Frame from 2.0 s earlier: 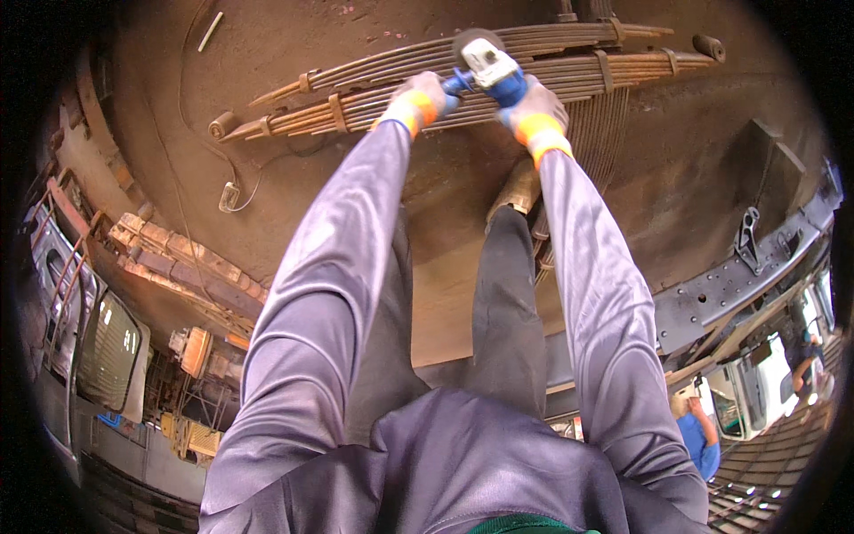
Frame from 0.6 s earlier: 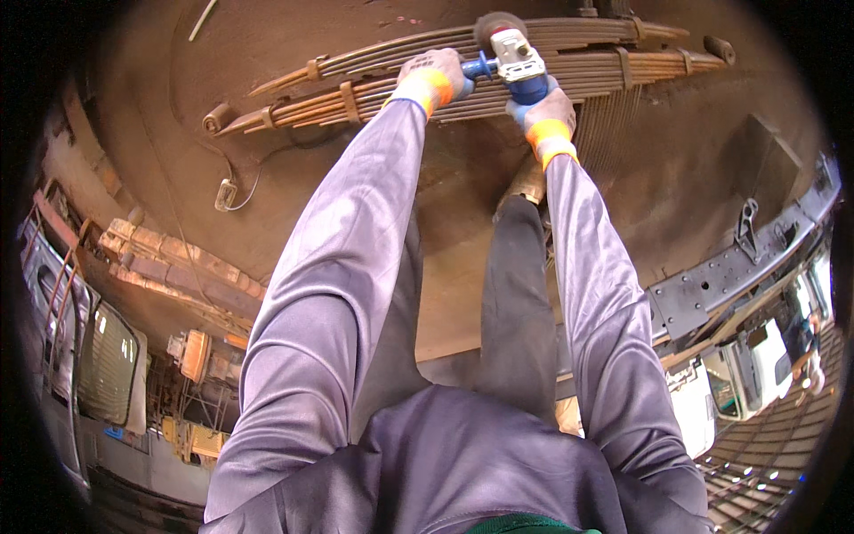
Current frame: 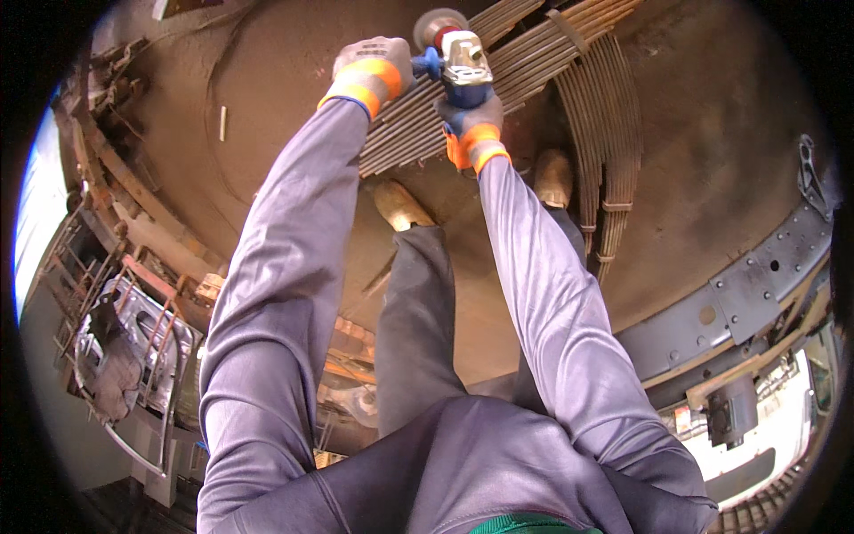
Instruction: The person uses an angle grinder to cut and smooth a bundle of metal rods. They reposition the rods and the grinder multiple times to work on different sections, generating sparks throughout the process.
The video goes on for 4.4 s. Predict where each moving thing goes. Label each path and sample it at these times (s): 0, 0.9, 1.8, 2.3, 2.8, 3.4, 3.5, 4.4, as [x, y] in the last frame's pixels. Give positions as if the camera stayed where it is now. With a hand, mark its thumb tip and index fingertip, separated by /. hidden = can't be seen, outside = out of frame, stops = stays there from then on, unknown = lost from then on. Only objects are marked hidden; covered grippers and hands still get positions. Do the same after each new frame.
blue and silver angle grinder: [464, 64] [472, 78] [427, 110] [469, 78] [486, 54] [498, 47] [480, 60] [417, 154]
left hand: [396, 68]/[390, 64] [418, 72]/[408, 70] [375, 116]/[365, 115] [411, 72]/[404, 72] [430, 37]/[422, 35] [443, 47]/[424, 38] [429, 82]/[413, 72] [414, 192]/[412, 183]
right hand: [436, 100]/[453, 84] [435, 107]/[449, 88] [416, 129]/[419, 113] [436, 104]/[453, 88] [443, 76]/[460, 70] [469, 87]/[483, 74] [471, 107]/[486, 89] [441, 184]/[441, 150]

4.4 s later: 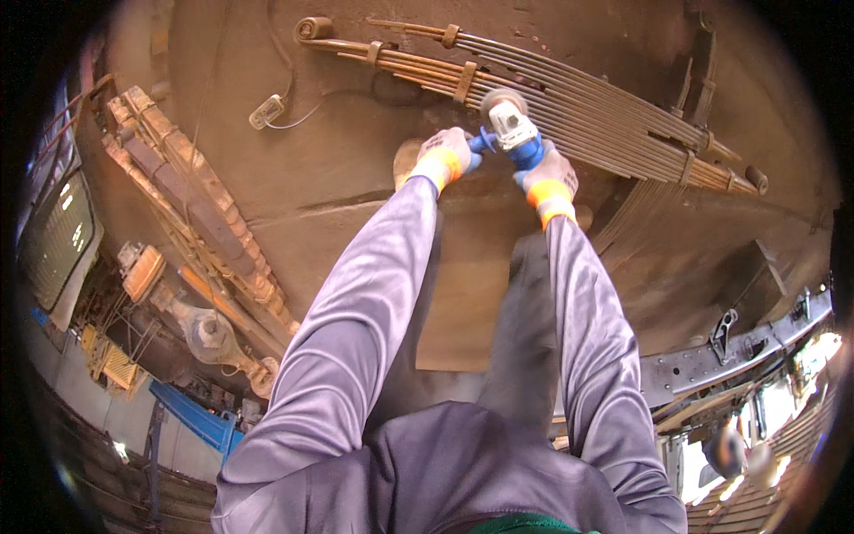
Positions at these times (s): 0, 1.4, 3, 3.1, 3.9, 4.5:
blue and silver angle grinder: [514, 129] [468, 99] [488, 107] [492, 104] [486, 103] [484, 125]
left hand: [477, 154]/[472, 144] [416, 114]/[407, 107] [435, 121]/[430, 109] [438, 119]/[433, 106] [442, 120]/[434, 108] [443, 145]/[438, 138]
right hand: [521, 171]/[539, 146] [451, 142]/[467, 122] [461, 147]/[475, 131] [464, 145]/[478, 129] [453, 135]/[465, 123] [455, 159]/[469, 132]

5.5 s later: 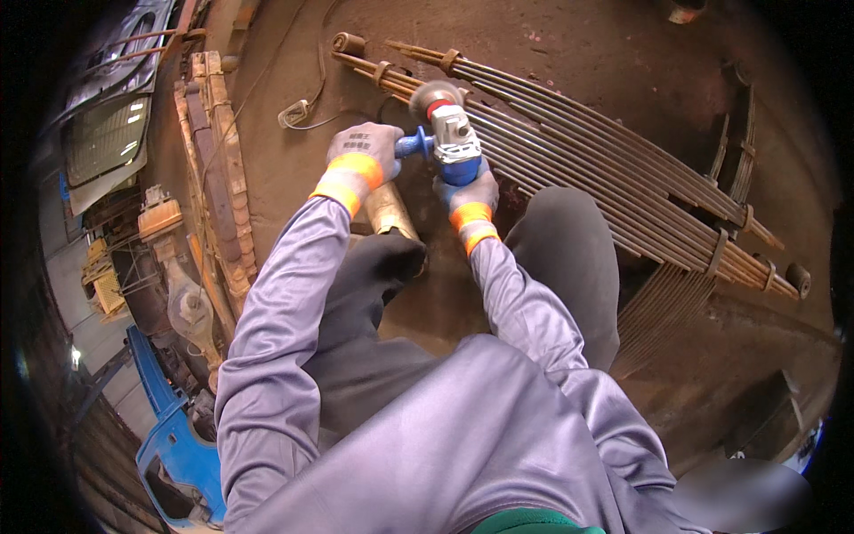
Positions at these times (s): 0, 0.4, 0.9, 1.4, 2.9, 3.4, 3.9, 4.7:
blue and silver angle grinder: [454, 138] [434, 118] [424, 118] [432, 120] [437, 105] [400, 112] [418, 84] [288, 253]
left hand: [387, 158]/[395, 150] [386, 144]/[386, 138] [379, 143]/[380, 133] [381, 143]/[389, 131] [382, 93]/[391, 83] [356, 80]/[364, 74] [242, 184]/[242, 169] [283, 92]/[299, 85]
right hand: [433, 179]/[461, 160] [433, 163]/[456, 143] [429, 163]/[453, 142] [426, 155]/[453, 137] [413, 130]/[436, 129] [370, 107]/[395, 108] [374, 83]/[403, 83] [302, 208]/[330, 223]

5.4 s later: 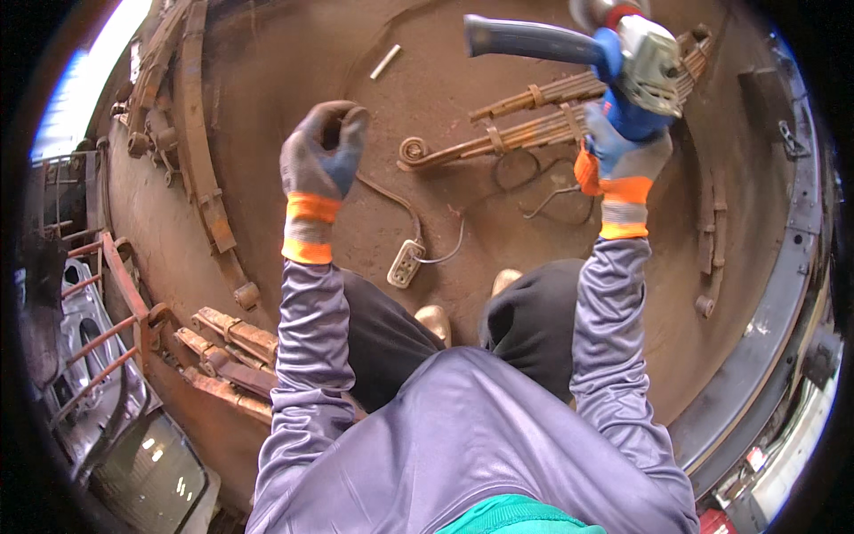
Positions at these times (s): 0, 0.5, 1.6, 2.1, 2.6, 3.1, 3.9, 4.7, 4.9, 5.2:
blue and silver angle grinder: [642, 73] [655, 227] [565, 205] [426, 115] [479, 156] [506, 177] [526, 167] [553, 158] [557, 159] [547, 172]
left hand: [364, 116]/[356, 107] [570, 307]/[561, 200] outside [378, 11]/[396, 29] [468, 112]/[476, 117] [489, 132]/[501, 142] [495, 134]/[504, 140] [518, 125]/[527, 132] [525, 126]/[536, 132] [510, 132]/[521, 140]
right hand: [588, 105]/[604, 101] [638, 294]/[653, 264] [283, 241]/[399, 348] [312, 68]/[366, 156] [445, 140]/[448, 178] [469, 163]/[477, 188] [488, 149]/[503, 177] [508, 149]/[530, 176] [515, 152]/[534, 177] [503, 165]/[520, 188]

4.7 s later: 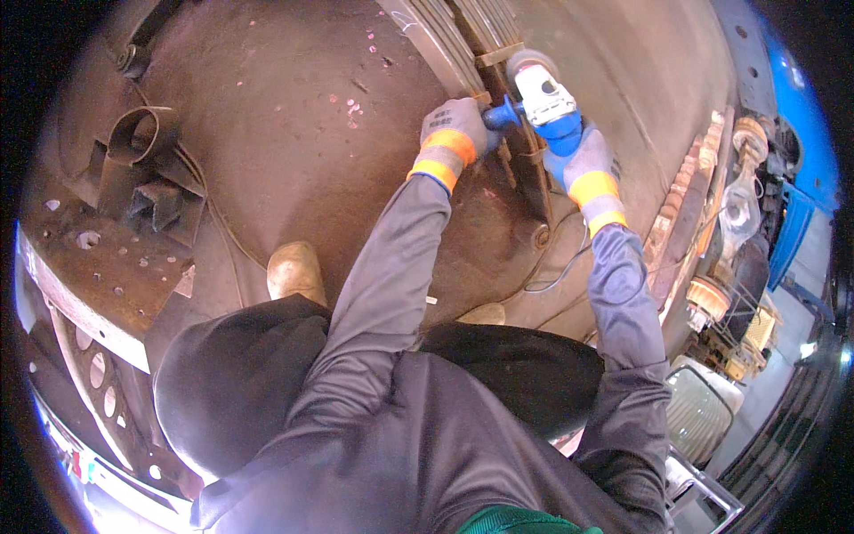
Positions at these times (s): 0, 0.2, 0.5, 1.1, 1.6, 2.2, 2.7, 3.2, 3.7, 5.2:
blue and silver angle grinder: [546, 100] [546, 95] [558, 108] [552, 96] [565, 135] [563, 150] [568, 142] [564, 127] [563, 136] [539, 115]
left hand: [498, 134]/[486, 118] [499, 126]/[488, 108] [506, 143]/[497, 126] [494, 128]/[487, 108] [510, 159]/[505, 146] [510, 177]/[504, 162] [518, 169]/[511, 158] [508, 155]/[503, 144] [508, 167]/[503, 157] [490, 155]/[483, 146]
right hand: [550, 153]/[568, 129] [550, 146]/[567, 124] [558, 156]/[570, 137] [550, 145]/[564, 128] [562, 179]/[579, 160] [558, 193]/[579, 175] [563, 181]/[581, 163] [554, 161]/[569, 145] [557, 171]/[571, 149] [551, 165]/[566, 139]

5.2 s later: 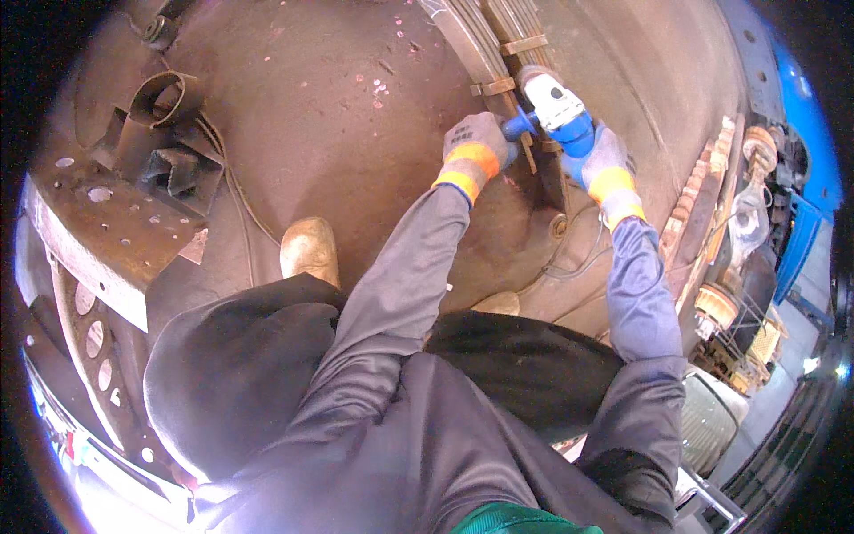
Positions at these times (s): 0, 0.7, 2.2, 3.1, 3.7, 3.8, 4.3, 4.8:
blue and silver angle grinder: [555, 105] [547, 95] [576, 154] [583, 151] [580, 147] [577, 146] [577, 155] [573, 121]
left hand: [508, 142]/[501, 136] [502, 140]/[492, 128] [519, 174]/[519, 162] [540, 182]/[529, 171] [549, 187]/[535, 176] [549, 185]/[535, 175] [547, 187]/[533, 175] [526, 146]/[515, 131]
right hand: [566, 154]/[580, 131] [568, 144]/[579, 117] [560, 181]/[578, 169] [575, 178]/[584, 154] [583, 178]/[588, 148] [581, 177]/[587, 144] [580, 181]/[589, 154] [566, 156]/[578, 139]

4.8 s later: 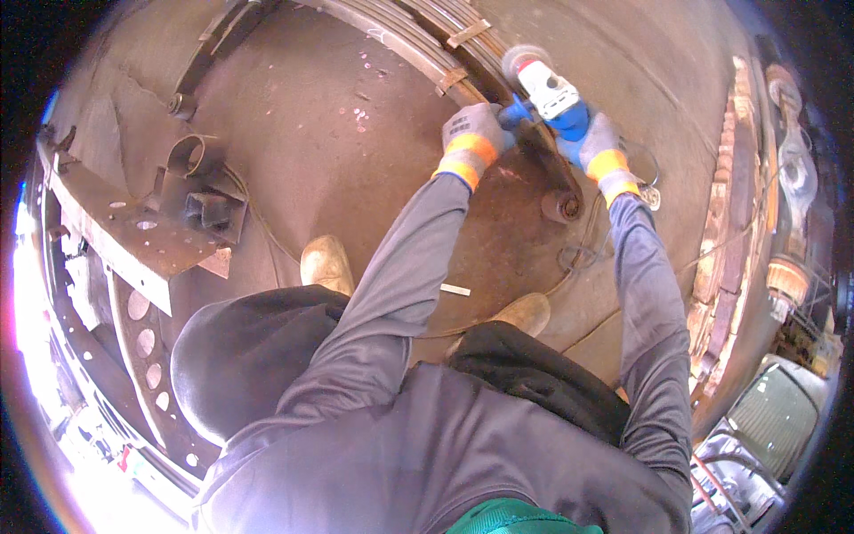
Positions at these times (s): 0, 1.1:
blue and silver angle grinder: [550, 92] [543, 72]
left hand: [512, 131]/[500, 122] [493, 106]/[487, 99]

